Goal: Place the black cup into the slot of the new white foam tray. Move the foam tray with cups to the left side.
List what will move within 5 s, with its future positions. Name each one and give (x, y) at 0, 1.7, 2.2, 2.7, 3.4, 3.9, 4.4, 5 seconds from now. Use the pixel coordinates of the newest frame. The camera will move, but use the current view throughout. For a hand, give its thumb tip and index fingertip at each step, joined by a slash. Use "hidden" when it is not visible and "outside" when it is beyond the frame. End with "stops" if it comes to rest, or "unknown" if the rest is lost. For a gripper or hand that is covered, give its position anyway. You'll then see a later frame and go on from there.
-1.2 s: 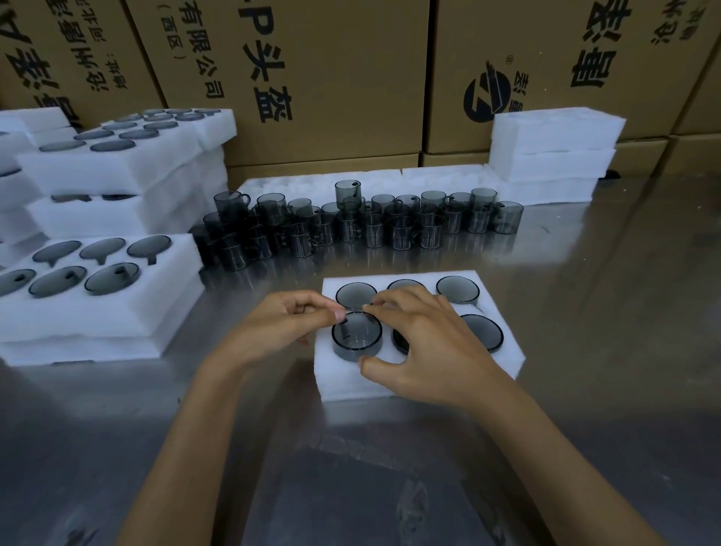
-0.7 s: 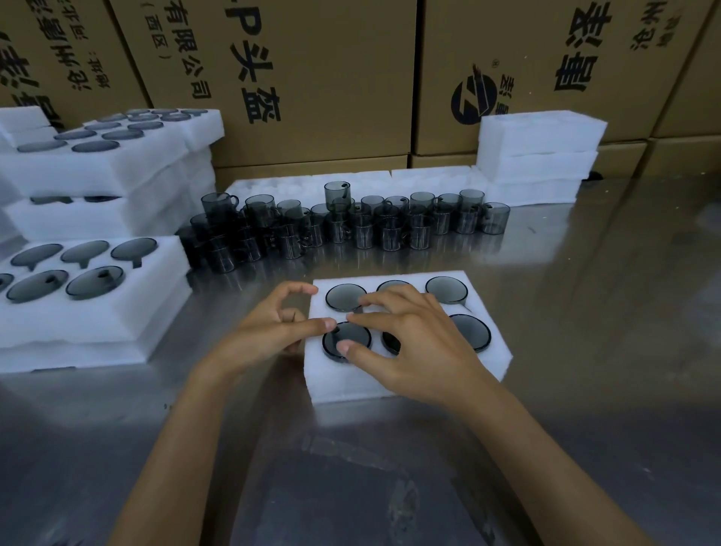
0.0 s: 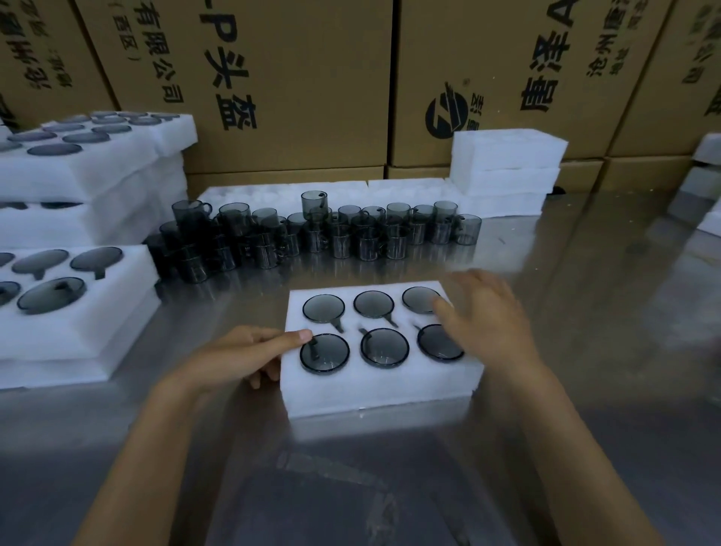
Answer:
white foam tray: (381, 349) outside (50, 252) stops
smoky black glass cup: (324, 353) outside outside hidden hidden hidden hidden hidden
white foam tray: (508, 149) (508, 149) (508, 149) (508, 149) (508, 122) (471, 189) (410, 335) (407, 337)
smoky black glass cup: (395, 245) (395, 245) (395, 245) (395, 245) (395, 245) (395, 245) (395, 245) (412, 242)
right hand: (434, 297)/(448, 292) (50, 231)/(75, 250) (305, 225)/(305, 230) (484, 176)/(498, 157) (476, 157)/(481, 139) (428, 228)/(426, 183) (351, 320)/(344, 326) (409, 251)/(400, 237)

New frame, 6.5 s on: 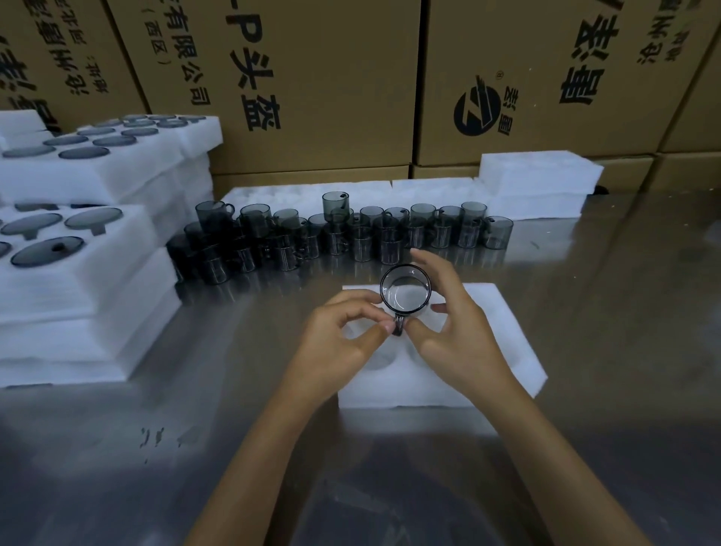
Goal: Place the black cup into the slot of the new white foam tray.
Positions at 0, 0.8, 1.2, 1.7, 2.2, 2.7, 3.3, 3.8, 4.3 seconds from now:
smoky black glass cup: (406, 290) (366, 289) (374, 294) (369, 303) stops
smoky black glass cup: (286, 254) (286, 254) (286, 254) (286, 254) (286, 254) (286, 255) (283, 276) (325, 252) (405, 287)
left hand: (390, 327)/(393, 324) (378, 309)/(356, 267) (372, 301)/(363, 267) (361, 307)/(364, 283) (322, 294)/(320, 272) (280, 270)/(274, 244) (293, 282)/(283, 274) (339, 274)/(306, 229) (419, 310)/(394, 264)
right hand: (401, 320)/(410, 256) (416, 322)/(391, 269) (420, 324)/(394, 281) (412, 326)/(390, 292) (417, 308)/(382, 300) (410, 285)/(393, 287) (411, 287)/(396, 290) (411, 284)/(395, 284) (429, 277)/(423, 276)

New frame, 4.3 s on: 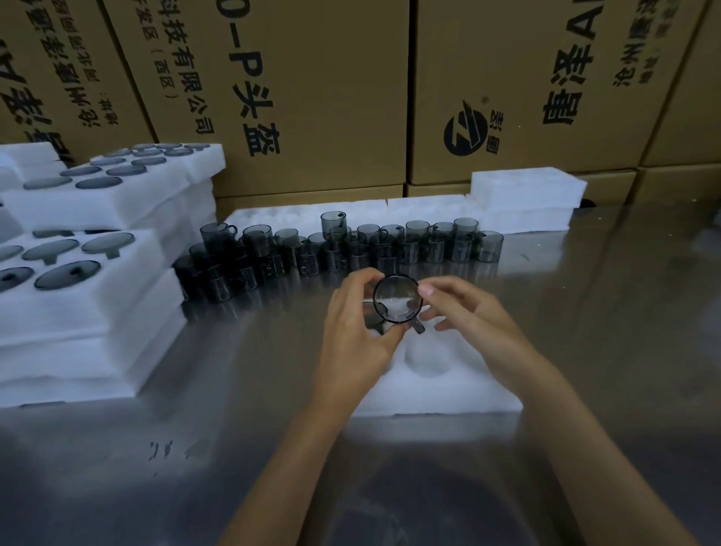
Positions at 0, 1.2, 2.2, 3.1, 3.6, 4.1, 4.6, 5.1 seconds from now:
smoky black glass cup: (398, 299) (416, 313) (373, 312) stops
smoky black glass cup: (388, 262) (388, 262) (388, 262) (412, 265) (405, 304) (419, 311) (425, 304) (427, 295)
left hand: (413, 321)/(388, 279) (414, 336)/(411, 299) (369, 341)/(374, 313) (359, 330)/(362, 305) (399, 331)/(390, 280) (413, 332)/(407, 271) (408, 328)/(420, 296) (411, 340)/(429, 290)
right hand: (421, 290)/(415, 289) (438, 314)/(431, 304) (436, 293)/(427, 285) (406, 272)/(418, 268) (394, 311)/(416, 294) (451, 306)/(450, 310) (439, 301)/(442, 283) (445, 304)/(447, 279)

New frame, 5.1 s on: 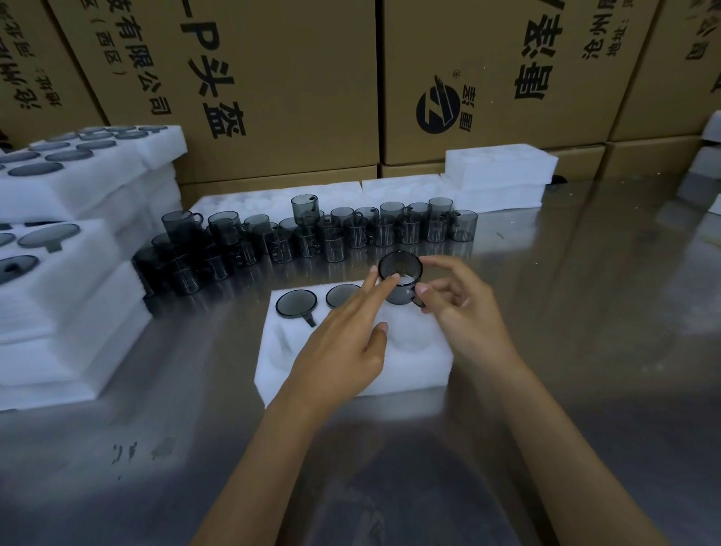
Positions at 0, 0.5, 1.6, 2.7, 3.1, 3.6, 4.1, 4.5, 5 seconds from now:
smoky black glass cup: (400, 277) (401, 282) (394, 293) (388, 291) stops
smoky black glass cup: (333, 248) (333, 248) (333, 248) (332, 247) (330, 246) (316, 301) (286, 334) (292, 337) (287, 345)
left hand: (384, 323)/(400, 272) (393, 322)/(397, 273) (401, 321)/(383, 284) (269, 301)/(286, 293) (271, 297)/(284, 290) (285, 273)/(286, 247) (271, 299)/(278, 298) (271, 308)/(280, 304) (275, 326)/(274, 309)
right hand: (418, 285)/(419, 259) (420, 296)/(419, 276) (429, 302)/(411, 289) (335, 255)/(332, 236) (334, 265)/(342, 255) (320, 327)/(312, 278) (281, 364)/(287, 289) (292, 365)/(295, 296) (288, 362)/(285, 309)

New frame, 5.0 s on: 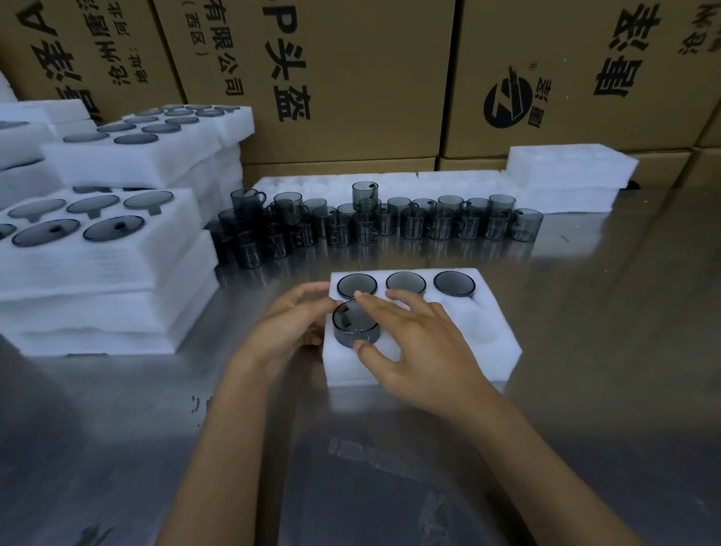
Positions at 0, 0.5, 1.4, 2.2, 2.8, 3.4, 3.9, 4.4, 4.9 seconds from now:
smoky black glass cup: (288, 207) (288, 207) (288, 207) (321, 236) (410, 268) (427, 273) (423, 288) (412, 311) (413, 322)
left hand: (342, 304)/(340, 288) (343, 305)/(337, 287) (268, 279)/(286, 271) (315, 269)/(286, 235) (431, 300)/(399, 258) (423, 308)/(405, 268) (423, 324)/(406, 255) (418, 341)/(398, 285) (409, 321)/(390, 290)
right hand: (358, 339)/(356, 289) (345, 339)/(356, 298) (309, 218)/(306, 219) (347, 233)/(340, 238) (434, 272)/(435, 264) (441, 279)/(439, 253) (441, 289)/(435, 263) (428, 301)/(424, 297) (427, 315)/(417, 299)

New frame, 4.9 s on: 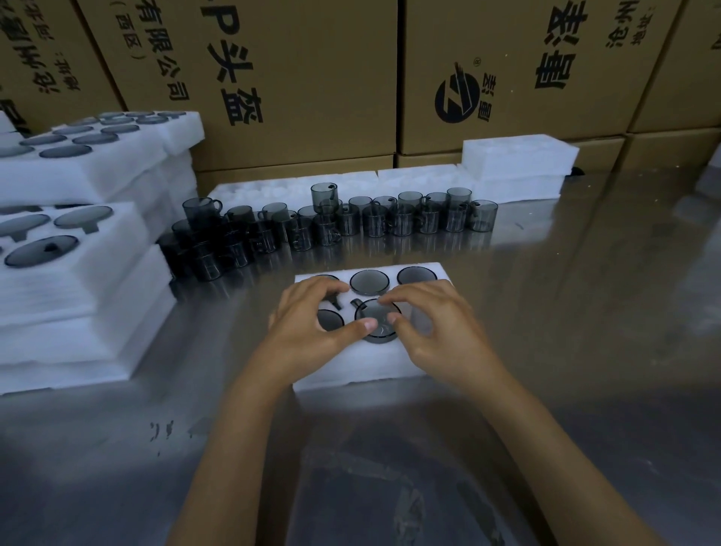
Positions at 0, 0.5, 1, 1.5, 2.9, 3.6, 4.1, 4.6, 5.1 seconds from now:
smoky black glass cup: (324, 197) (324, 197) (324, 197) (320, 199) (431, 294) (434, 309) (433, 316) stops
left hand: (373, 321)/(353, 291) (363, 313)/(366, 295) (275, 283)/(281, 278) (263, 284)/(275, 279) (420, 310)/(416, 275) (440, 330)/(417, 291) (429, 320)/(413, 305) (423, 323)/(428, 290) (424, 324)/(430, 293)
right hand: (391, 313)/(380, 298) (392, 314)/(379, 305) (346, 215)/(347, 196) (324, 204)/(326, 199) (425, 319)/(424, 262) (448, 330)/(411, 282) (433, 311)/(405, 283) (439, 308)/(425, 280) (440, 318)/(444, 268)

